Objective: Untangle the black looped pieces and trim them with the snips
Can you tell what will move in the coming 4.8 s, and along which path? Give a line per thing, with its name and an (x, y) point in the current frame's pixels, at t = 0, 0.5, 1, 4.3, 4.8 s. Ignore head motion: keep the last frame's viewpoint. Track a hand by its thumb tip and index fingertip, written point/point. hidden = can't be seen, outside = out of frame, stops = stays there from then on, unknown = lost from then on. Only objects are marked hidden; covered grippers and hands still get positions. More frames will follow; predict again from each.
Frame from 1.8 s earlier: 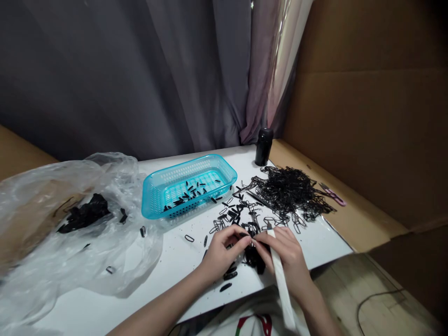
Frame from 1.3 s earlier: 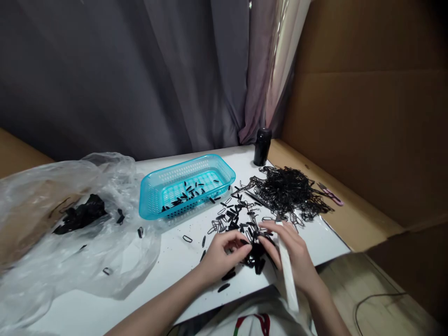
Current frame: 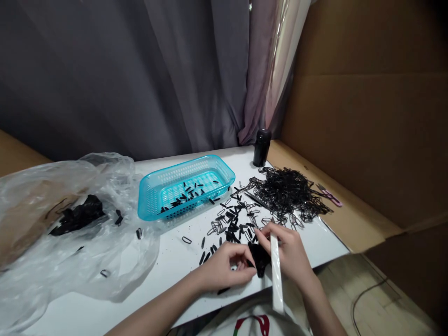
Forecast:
white-handled craft knife: (276, 271) (302, 268) (308, 257) hidden hidden
small black oblong piece: hidden hidden hidden (225, 259) (235, 255)
left hand: (257, 276)/(254, 274) (261, 264)/(255, 265) (249, 243)/(245, 254) (218, 265)/(225, 268) (228, 259)/(232, 261)
right hand: (259, 231)/(263, 243) (266, 233)/(259, 239) (272, 222)/(266, 223) unknown

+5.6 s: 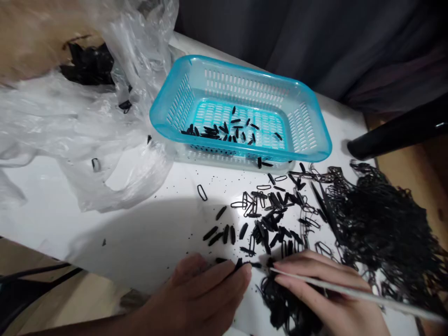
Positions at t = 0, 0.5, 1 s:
left hand: (233, 302)/(246, 297) (238, 299)/(251, 284) (235, 308)/(240, 296)
right hand: (279, 273)/(273, 272) (286, 280)/(268, 283) (277, 272)/(268, 281)

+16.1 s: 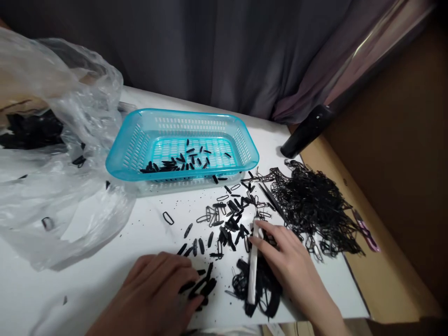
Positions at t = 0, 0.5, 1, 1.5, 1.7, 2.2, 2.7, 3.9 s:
white-handled craft knife: (253, 263) (287, 257) (312, 265) (288, 275) (286, 274) (283, 289) (270, 298) (286, 296)
small bunch of black looped pieces: (258, 284) (258, 284) (260, 287) (256, 290) (254, 290) (252, 290) (255, 292) (255, 294)
right hand: (267, 245)/(253, 239) (295, 245)/(291, 238) (312, 279)/(307, 283) (296, 290)/(293, 293) (293, 288)/(290, 291) (276, 292)/(261, 281) (275, 304)/(255, 284) (286, 300)/(265, 281)

